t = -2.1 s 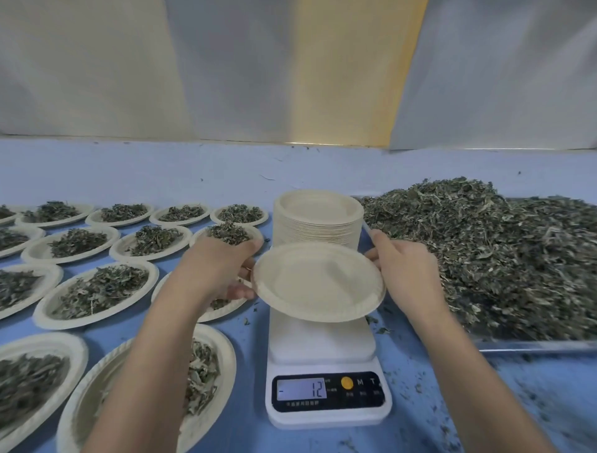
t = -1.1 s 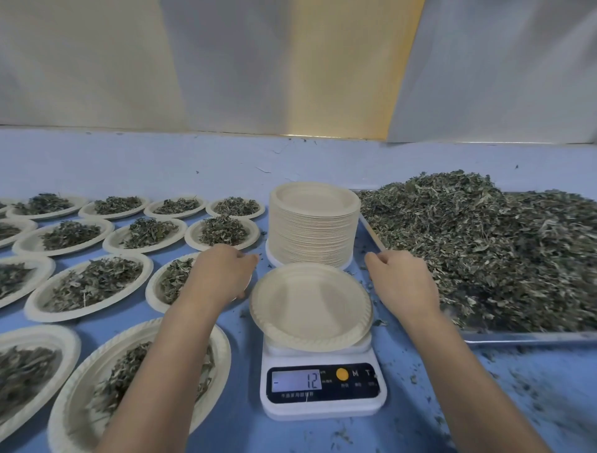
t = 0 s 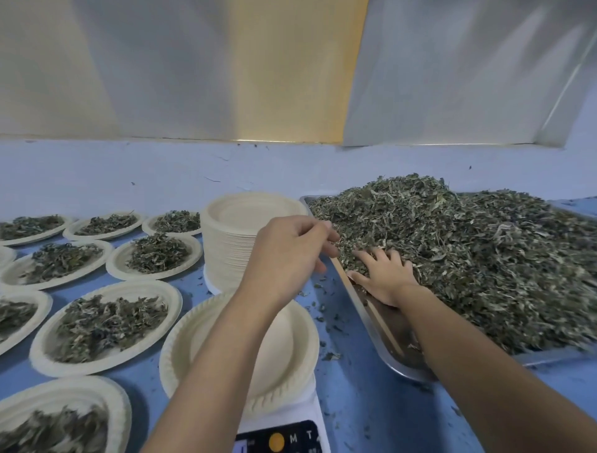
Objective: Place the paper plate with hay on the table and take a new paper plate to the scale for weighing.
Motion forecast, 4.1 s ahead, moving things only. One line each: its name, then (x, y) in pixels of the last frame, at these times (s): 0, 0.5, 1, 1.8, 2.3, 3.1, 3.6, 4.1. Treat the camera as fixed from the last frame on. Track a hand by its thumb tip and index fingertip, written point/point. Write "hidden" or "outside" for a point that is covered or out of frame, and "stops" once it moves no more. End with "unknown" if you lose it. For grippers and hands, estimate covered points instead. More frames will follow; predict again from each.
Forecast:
large handful of hay: hidden hidden hidden (405, 254) (318, 210) (219, 320) (219, 348) (215, 356)
left hand: (325, 223)/(342, 239) (314, 225)/(332, 241) (322, 229)/(338, 249) (370, 248)/(369, 260) (273, 246)/(310, 247) (156, 249)/(191, 246) (167, 251)/(201, 249) (166, 256)/(202, 252)
right hand: (348, 270)/(354, 248) (347, 265)/(357, 254) (357, 270)/(363, 259) (412, 238)/(405, 233) (323, 201)/(311, 196) (210, 295)/(216, 288) (212, 287)/(248, 305) (215, 278)/(257, 296)

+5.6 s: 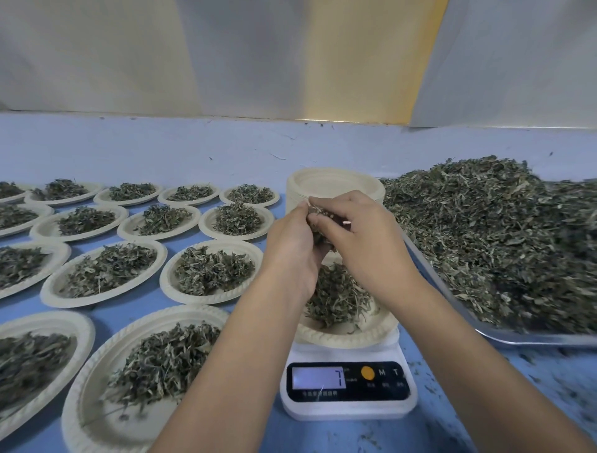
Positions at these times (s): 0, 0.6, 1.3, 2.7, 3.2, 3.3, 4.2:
small clump of hay: (322, 225) (320, 231) (396, 207) hidden hidden hidden hidden
left hand: (307, 203)/(329, 203) (307, 204)/(329, 203) (383, 197)/(397, 183) (422, 192)/(448, 184) (297, 211)/(319, 205) (281, 219)/(301, 210) (292, 268)/(292, 250)
right hand: (310, 214)/(303, 197) (340, 191)/(320, 192) (421, 187)/(408, 178) (446, 207)/(444, 194) (383, 221)/(365, 222) (385, 229)/(364, 226) (374, 242)/(355, 233)

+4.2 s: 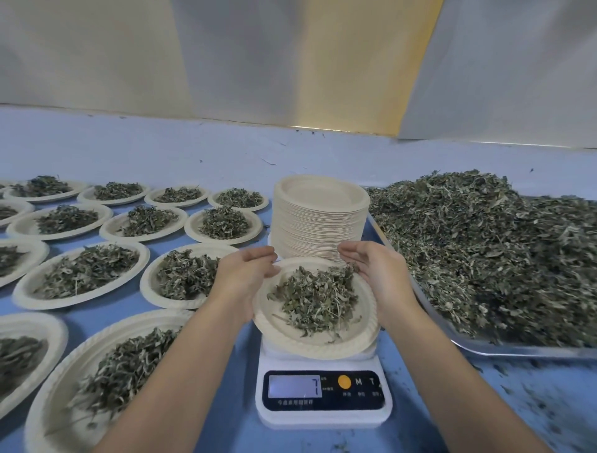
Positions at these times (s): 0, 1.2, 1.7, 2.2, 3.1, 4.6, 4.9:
beige paper plate: (317, 307) (193, 221) (185, 183) (187, 199) stops
beige paper plate: hidden hidden hidden hidden (319, 190) (297, 176) (314, 200)
large handful of hay: (315, 299) (191, 218) (185, 181) (188, 198) stops
left hand: (276, 274)/(276, 256) (149, 213)/(146, 196) (132, 177)/(133, 180) (157, 206)/(151, 205) (222, 195)/(228, 182) (266, 196)/(270, 212) (277, 205)/(280, 214)
right hand: (357, 251)/(339, 242) (247, 203)/(250, 194) (216, 192)/(218, 195) (219, 189)/(220, 201) (247, 181)/(234, 182) (286, 225)/(276, 218) (355, 193)/(356, 168)

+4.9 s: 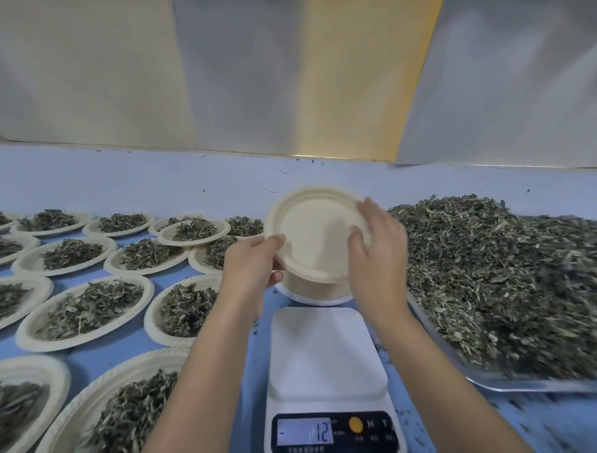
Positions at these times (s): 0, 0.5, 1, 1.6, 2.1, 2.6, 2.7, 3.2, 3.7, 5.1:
beige paper plate: (317, 234) (333, 279) (325, 332) (321, 343) stops
left hand: (281, 238)/(285, 248) (276, 252)/(281, 242) (270, 293)/(273, 301) (268, 298)/(264, 316) (300, 270)/(311, 279) (308, 265)/(320, 274) (319, 266)/(332, 275) (387, 240)/(408, 251) (392, 238)/(411, 245) (276, 221)/(296, 222)
right hand: (357, 226)/(357, 201) (386, 243)/(381, 233) (356, 297)/(359, 302) (353, 300)/(378, 322) (359, 273)/(347, 272) (363, 275)/(349, 271) (375, 272)/(360, 266) (419, 306)/(442, 290) (405, 292)/(404, 277) (291, 291)/(298, 304)

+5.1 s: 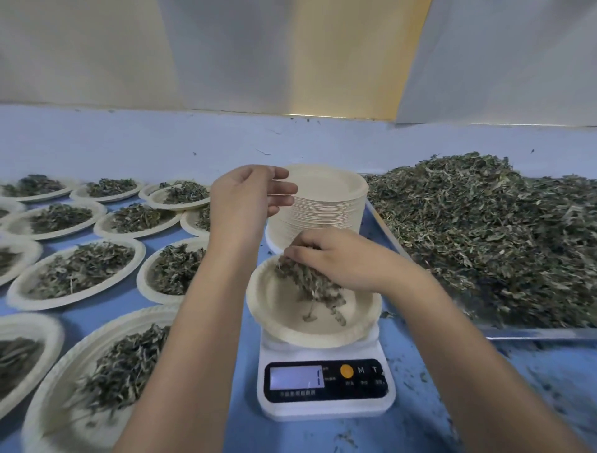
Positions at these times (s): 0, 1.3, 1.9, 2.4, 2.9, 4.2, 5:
handful of hay: (311, 280) (319, 291) stops
small clump of hay: hidden hidden hidden hidden hidden (439, 233) (308, 229)
left hand: (265, 173)/(287, 174) (270, 183)/(290, 184) (271, 183)/(292, 186) (327, 190)/(348, 193) (402, 189)/(425, 196) (374, 207)/(394, 207) (273, 194)/(301, 199)
right hand: (283, 246)/(290, 261) (307, 200)/(290, 224) (320, 198)/(301, 203) (366, 208)/(348, 203) (404, 255)/(418, 230) (433, 224)/(436, 218) (313, 229)/(312, 219)

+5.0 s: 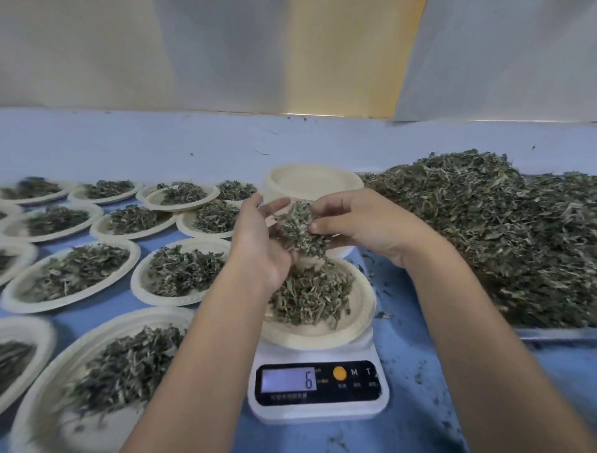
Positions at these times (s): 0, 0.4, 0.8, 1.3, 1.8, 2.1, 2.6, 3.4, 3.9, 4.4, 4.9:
small clump of hay: (300, 229) (290, 229) (281, 229) (264, 222) (265, 224) (265, 224) (265, 225) (338, 215) (431, 230) hidden hidden
left hand: (266, 194)/(295, 199) (290, 193)/(302, 211) (255, 191)/(273, 209) (245, 190)/(262, 204) (245, 190)/(263, 205) (245, 192)/(264, 205) (246, 194)/(264, 206) (323, 185)/(338, 187) (434, 194)/(431, 208) (430, 190)/(457, 212) (439, 205)/(458, 213)
right hand: (306, 230)/(304, 219) (297, 235)/(285, 234) (290, 223)/(289, 219) (297, 234)/(291, 231) (300, 222)/(296, 222) (299, 219)/(294, 220) (299, 219)/(295, 221) (340, 199)/(328, 186) (446, 222)/(433, 209) (460, 234)/(446, 228) (433, 234)/(431, 210)

